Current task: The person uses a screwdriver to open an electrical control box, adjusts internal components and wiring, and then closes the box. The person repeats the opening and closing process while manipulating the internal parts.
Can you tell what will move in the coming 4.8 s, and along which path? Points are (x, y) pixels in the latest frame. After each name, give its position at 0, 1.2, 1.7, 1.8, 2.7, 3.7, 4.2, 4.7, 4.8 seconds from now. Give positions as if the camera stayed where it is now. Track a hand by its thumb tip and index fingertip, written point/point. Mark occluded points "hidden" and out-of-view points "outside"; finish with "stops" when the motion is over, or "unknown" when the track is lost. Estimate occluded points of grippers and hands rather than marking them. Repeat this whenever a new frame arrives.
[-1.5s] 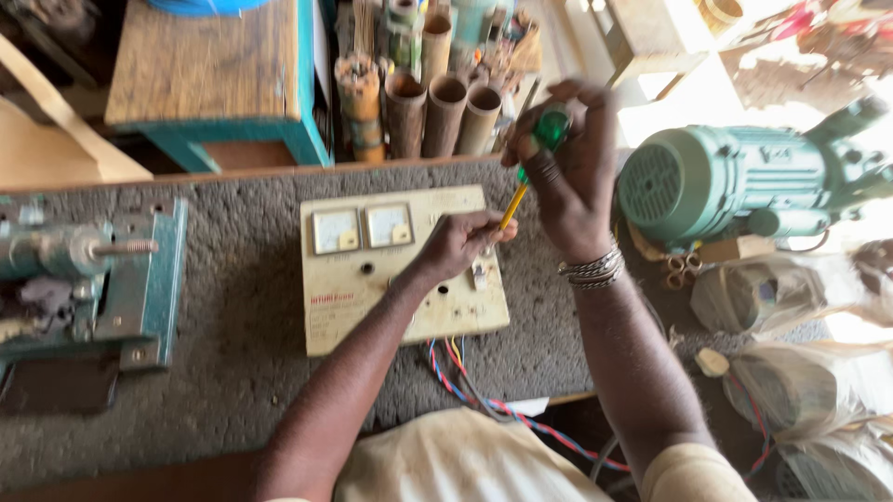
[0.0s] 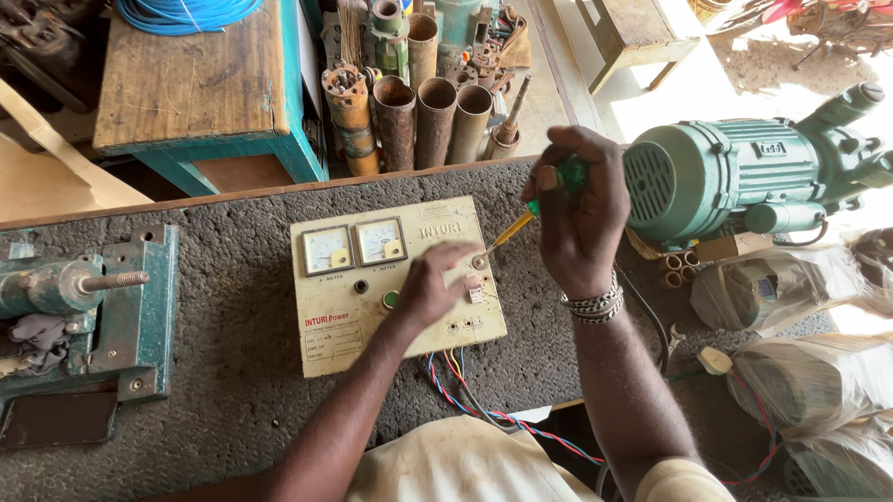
green-handled screwdriver with yellow shaft: (536, 209) (521, 216) (516, 201) (515, 206) (519, 209) (511, 207) (519, 210) stops
left hand: (478, 282)/(482, 245) (485, 252)/(489, 239) (501, 240)/(509, 233) (506, 239)/(511, 229) (519, 240)/(507, 221) (501, 246)/(508, 237) (514, 251)/(519, 230) (509, 252)/(505, 222) (513, 252)/(489, 231)
right hand: (547, 167)/(554, 140) (550, 165)/(535, 158) (551, 126)/(517, 150) (515, 154)/(524, 147) (481, 180)/(511, 160) (494, 223)/(491, 200) (495, 223)/(499, 205) (496, 224)/(497, 197) (494, 226)/(500, 196)

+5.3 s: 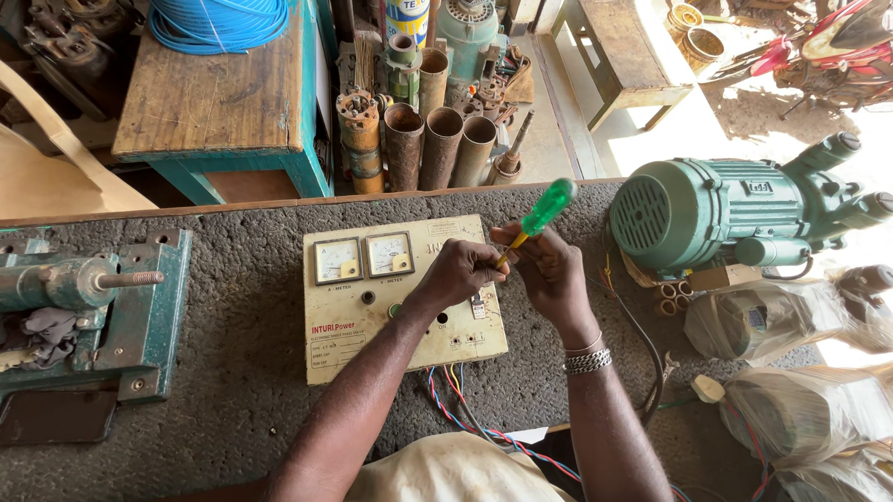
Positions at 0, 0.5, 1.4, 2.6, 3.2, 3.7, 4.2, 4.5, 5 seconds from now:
green-handled screwdriver with yellow shaft: (525, 234) (543, 235) (544, 280) stops
left hand: (504, 277)/(504, 271) (492, 285)/(494, 273) (483, 270)/(479, 269) (489, 287)/(473, 274) (488, 284)/(469, 278) (489, 277)/(473, 271) (484, 275)/(476, 271) (488, 272)/(471, 276) (499, 276)/(470, 278)
right hand: (512, 253)/(507, 229) (509, 248)/(508, 209) (507, 290)/(515, 274) (497, 294)/(486, 290) (493, 299)/(487, 287) (494, 295)/(490, 283) stops

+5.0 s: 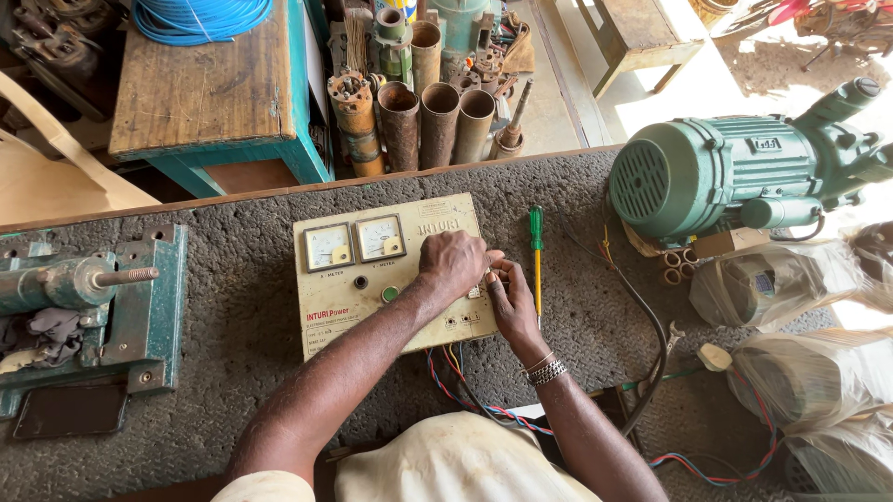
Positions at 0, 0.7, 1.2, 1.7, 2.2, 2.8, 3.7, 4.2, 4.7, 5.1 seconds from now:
small metal screw with washer: hidden hidden (486, 272) (487, 273) (487, 272) (488, 270) (487, 259) (484, 252) (564, 270) (562, 284)
left hand: (496, 256)/(467, 260) (480, 256)/(468, 254) (494, 256)/(461, 256) (498, 253)/(466, 258) (492, 252)/(468, 261) (483, 254)/(460, 263) (483, 255)/(467, 256) (467, 251)/(460, 248) (488, 334)/(486, 279) (492, 343)/(497, 306)
right hand: (490, 276)/(490, 265) (489, 276)/(490, 267) (489, 276)/(490, 268) (489, 276)/(488, 268) (488, 277)/(488, 270) (489, 276)/(489, 269) (482, 275)/(490, 243) (487, 258)/(489, 251) (563, 275)/(568, 265) (562, 287)/(566, 278)

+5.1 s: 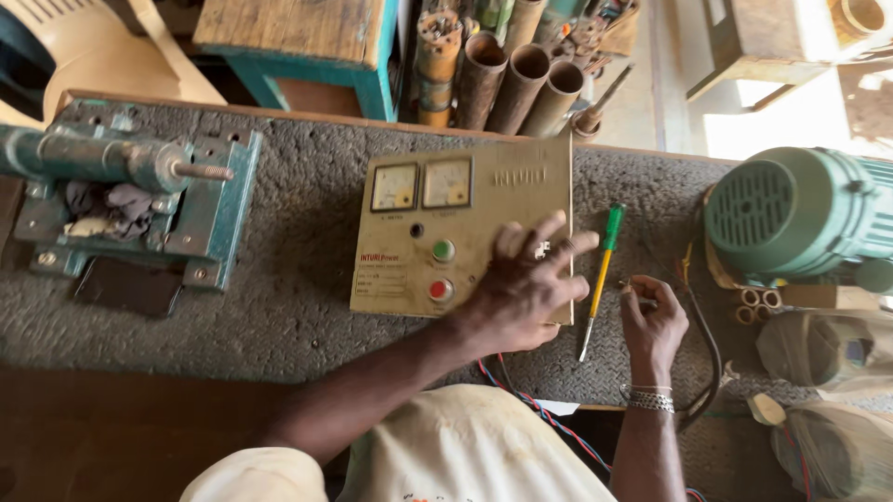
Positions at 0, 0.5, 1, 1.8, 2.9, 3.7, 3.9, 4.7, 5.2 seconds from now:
cream hinged control box lid with meters: (463, 230) (269, 175) (244, 198) (236, 204) (225, 205) (233, 201) (230, 202) (235, 198) (235, 193)
left hand: (554, 331)/(572, 295) (260, 256)/(201, 201) (209, 261)/(237, 233) (228, 267)/(228, 256) (234, 274)/(233, 252) (254, 268)/(243, 250) (252, 270)/(247, 255) (253, 268)/(236, 253) (254, 269)/(230, 255)
right hand: (628, 288)/(635, 280) (588, 275)/(579, 266) (555, 270)/(566, 244) (570, 255)/(565, 232) (560, 243)/(567, 227) (502, 202)/(554, 171) (486, 199)/(544, 174) (493, 196)/(540, 170) (494, 198)/(529, 164)

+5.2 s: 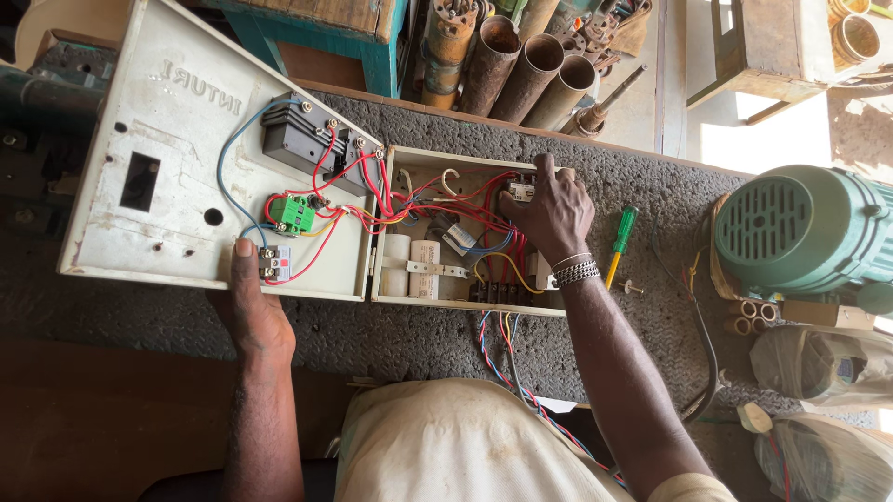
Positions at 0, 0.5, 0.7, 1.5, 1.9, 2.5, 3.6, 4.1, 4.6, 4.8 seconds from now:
cream hinged control box lid with meters: (223, 165) (221, 167) (218, 177) (257, 248) stops
left hand: (246, 251)/(215, 232) (241, 245)/(232, 245) (249, 276)/(180, 284) (513, 206)/(507, 166) (517, 204)/(504, 178) (521, 192)/(509, 170) (511, 198)/(510, 169) (531, 189)/(517, 163) (522, 202)/(510, 173) (521, 202)/(513, 172)
right hand: (502, 198)/(540, 167) (587, 189)/(592, 183) (565, 223)/(569, 201) (564, 215)/(561, 193) (564, 222)/(562, 203) (563, 215)/(564, 200) (571, 218)/(569, 204) (580, 210)/(595, 186) (596, 205)/(603, 178) (593, 204)/(599, 182)

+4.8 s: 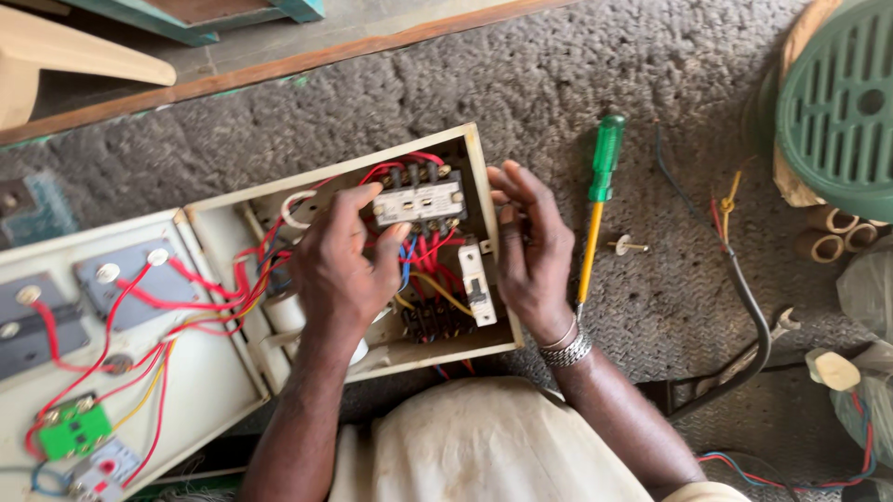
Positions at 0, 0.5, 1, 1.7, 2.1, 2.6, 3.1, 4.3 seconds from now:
left hand: (399, 227)/(374, 190) (411, 224)/(385, 195) (427, 218)/(390, 189) (428, 237)/(398, 206) (471, 279)/(456, 271) (460, 268)/(449, 274) (462, 280)/(450, 282) (456, 301)/(447, 293)
right hand: (507, 205)/(511, 166) (517, 204)/(511, 186) (508, 210)/(506, 187) (473, 201)/(479, 164) (470, 204)/(478, 169) (462, 215)/(478, 176) (471, 210)/(485, 171) (454, 209)/(456, 168)

